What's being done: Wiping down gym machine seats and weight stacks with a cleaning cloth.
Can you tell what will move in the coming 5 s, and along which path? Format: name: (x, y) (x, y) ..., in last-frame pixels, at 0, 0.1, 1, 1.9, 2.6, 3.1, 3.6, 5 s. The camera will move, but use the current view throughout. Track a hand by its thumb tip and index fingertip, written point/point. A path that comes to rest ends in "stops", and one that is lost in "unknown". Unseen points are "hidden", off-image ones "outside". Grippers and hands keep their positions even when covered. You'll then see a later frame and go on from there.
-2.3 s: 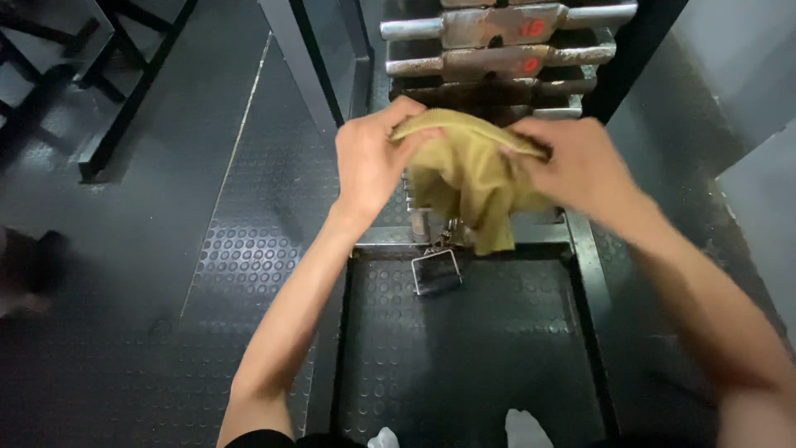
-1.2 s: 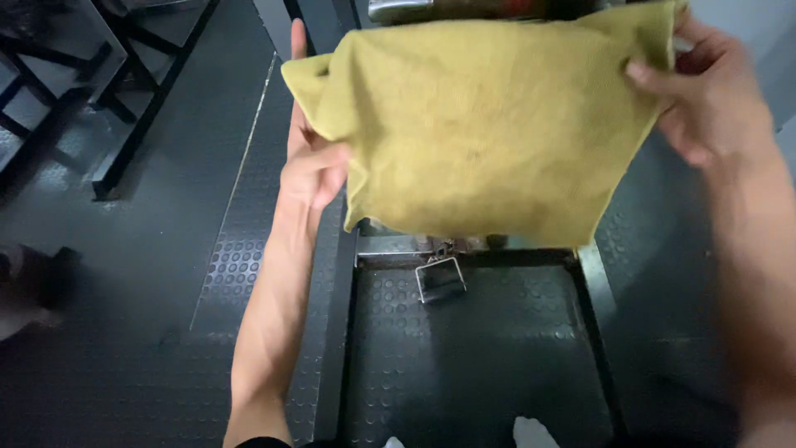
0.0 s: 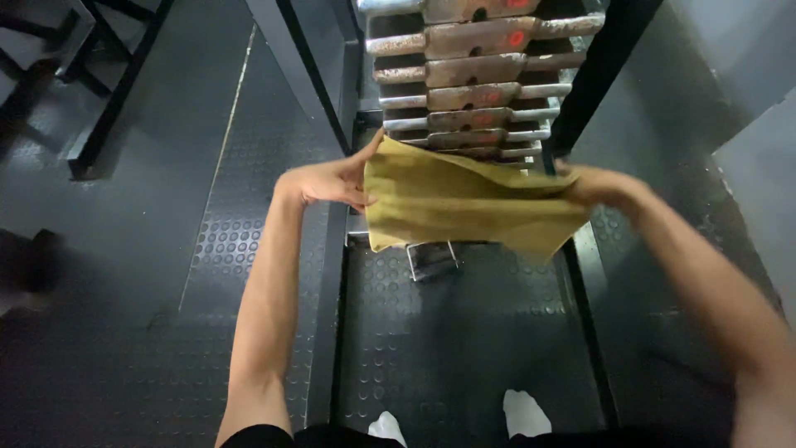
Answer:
yellow cleaning cloth: (473, 202) (461, 208) (412, 242) (501, 213) (490, 159) (538, 135) hidden (467, 209)
left hand: (377, 195)/(385, 130) (369, 192)/(379, 140) (412, 241)/(411, 227) (429, 173)/(431, 168) (459, 178)/(454, 121) (415, 157)/(430, 145) (376, 107)/(375, 67) (393, 109)/(376, 61)
right hand: (561, 183)/(553, 164) (539, 189)/(544, 170) (491, 260)/(479, 218) (507, 191)/(503, 182) (465, 202)/(546, 120) (542, 155)/(562, 124) unknown

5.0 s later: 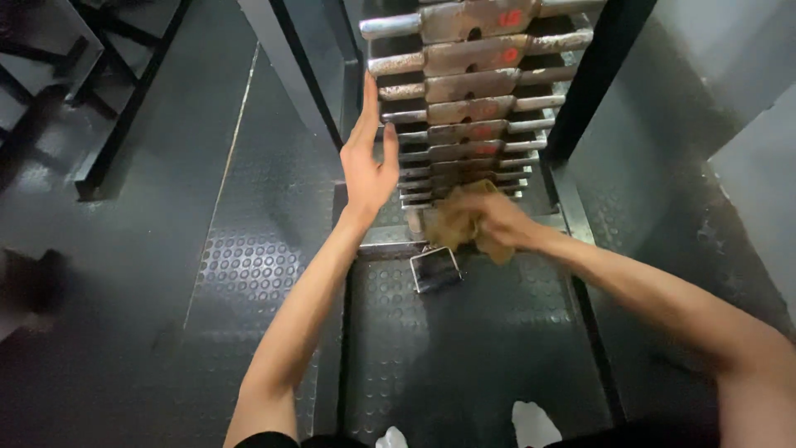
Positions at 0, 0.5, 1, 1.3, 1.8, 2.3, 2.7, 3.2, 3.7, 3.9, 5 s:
yellow cleaning cloth: (465, 219) (476, 72) (479, 210) (584, 67) (568, 107) (585, 101) (571, 84) (567, 87) (542, 107) (506, 131) (460, 49)
left hand: (389, 125)/(372, 80) (371, 134)/(368, 85) (376, 140)/(368, 87) (381, 137)/(379, 89) (372, 140)/(381, 93) (391, 143)/(411, 133) (375, 138)/(399, 125) (410, 159)/(423, 146) (455, 154)/(466, 122) (433, 148)/(460, 122) (392, 141)/(366, 136)
right hand: (472, 225)/(448, 217) (474, 119)/(435, 89) (483, 232)/(458, 219) (526, 154)/(531, 100) (551, 130)/(558, 106) (548, 118)/(558, 105) (527, 101)/(531, 98) (528, 103)/(533, 78) (483, 127)/(474, 112) (464, 152)/(452, 140) (453, 59)/outside

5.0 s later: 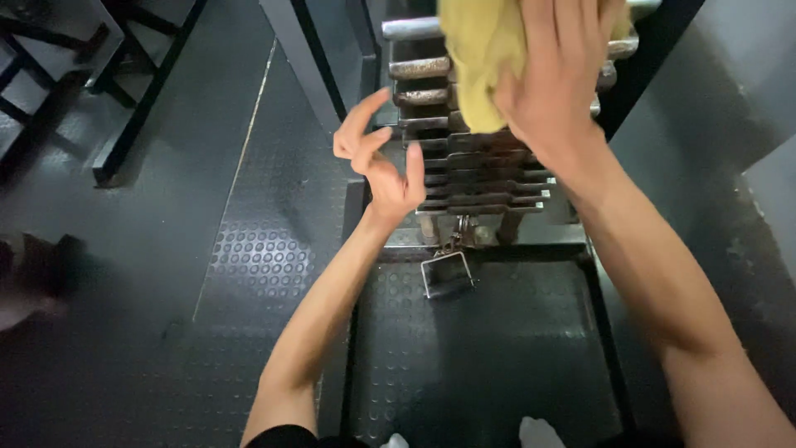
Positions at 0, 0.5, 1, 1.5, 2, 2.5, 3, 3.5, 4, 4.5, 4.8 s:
yellow cleaning cloth: (495, 52) (458, 176) (541, 91) (513, 158) (497, 256) (494, 216) (480, 233) (349, 311) (331, 359) (386, 301) (499, 312)
left hand: (416, 146)/(390, 140) (390, 148)/(383, 147) (392, 145)/(388, 144) (429, 159)/(435, 137) (471, 178)/(477, 139) (451, 185)/(457, 165) (367, 174)/(356, 176) (210, 299)/(202, 305) (179, 362)/(174, 367) (266, 274)/(255, 296) (347, 249)/(324, 268)
right hand: (486, 62)/outside (447, 209)/(426, 204) (497, 164)/(478, 104) (485, 192)/(469, 177) (476, 262)/(487, 255) (489, 228)/(485, 210) (486, 260)/(448, 257) (355, 329)/(330, 328) (346, 369)/(323, 388) (399, 306)/(375, 313) (483, 294)/(473, 295)

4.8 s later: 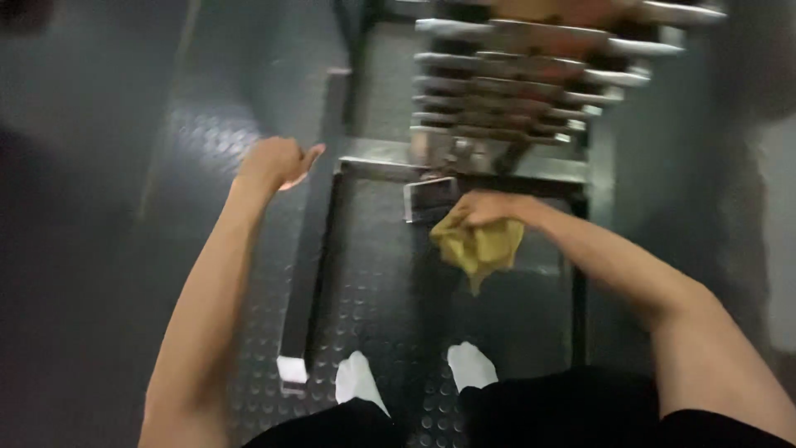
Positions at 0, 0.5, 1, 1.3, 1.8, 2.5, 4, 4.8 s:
yellow cleaning cloth: (479, 245) (620, 304) (603, 251) (600, 198) (534, 278) (396, 260) (373, 245) hidden
left hand: (318, 156)/(288, 176) (521, 216)/(492, 217) (504, 193)/(484, 193) (441, 204)/(427, 204) (487, 240)/(469, 219) (424, 252)/(415, 230) (377, 201)/(368, 200) unknown
right hand: (466, 224)/(455, 224) (604, 350)/(599, 311) (593, 290)/(583, 260) (576, 236)/(572, 205) (527, 260)/(522, 255) (490, 257)/(471, 249) (372, 236)/(346, 190) unknown

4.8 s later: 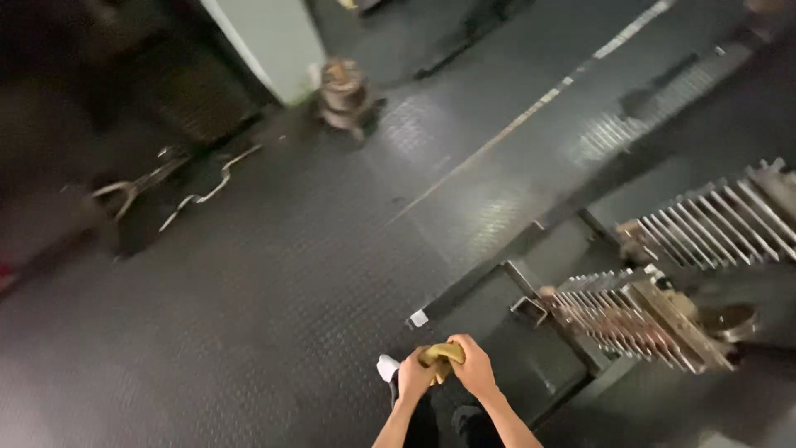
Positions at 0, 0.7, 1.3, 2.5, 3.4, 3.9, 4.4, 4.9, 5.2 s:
yellow cleaning cloth: (442, 358) (322, 386) (201, 315) outside outside outside outside outside outside
left hand: (440, 365)/(431, 352) (311, 389)/(304, 373) (174, 322)/(161, 308) outside outside outside outside outside outside
right hand: (453, 357)/(450, 344) (325, 390)/(302, 373) (210, 315)/(172, 266) outside outside outside outside outside outside

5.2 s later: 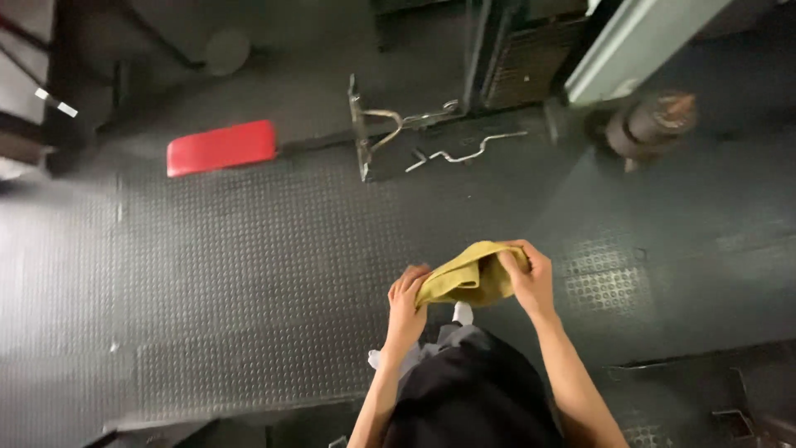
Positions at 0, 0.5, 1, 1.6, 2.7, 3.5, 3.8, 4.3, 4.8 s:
yellow cleaning cloth: (473, 275) (523, 251) (644, 204) (711, 202) outside outside outside outside outside
left hand: (427, 305)/(432, 274) (499, 253)/(513, 234) (583, 169)/(597, 167) (683, 173)/(699, 177) outside outside outside outside outside
right hand: (500, 255)/(497, 252) (525, 273)/(564, 220) (674, 222)/(687, 208) (732, 222)/(760, 189) outside outside outside outside outside

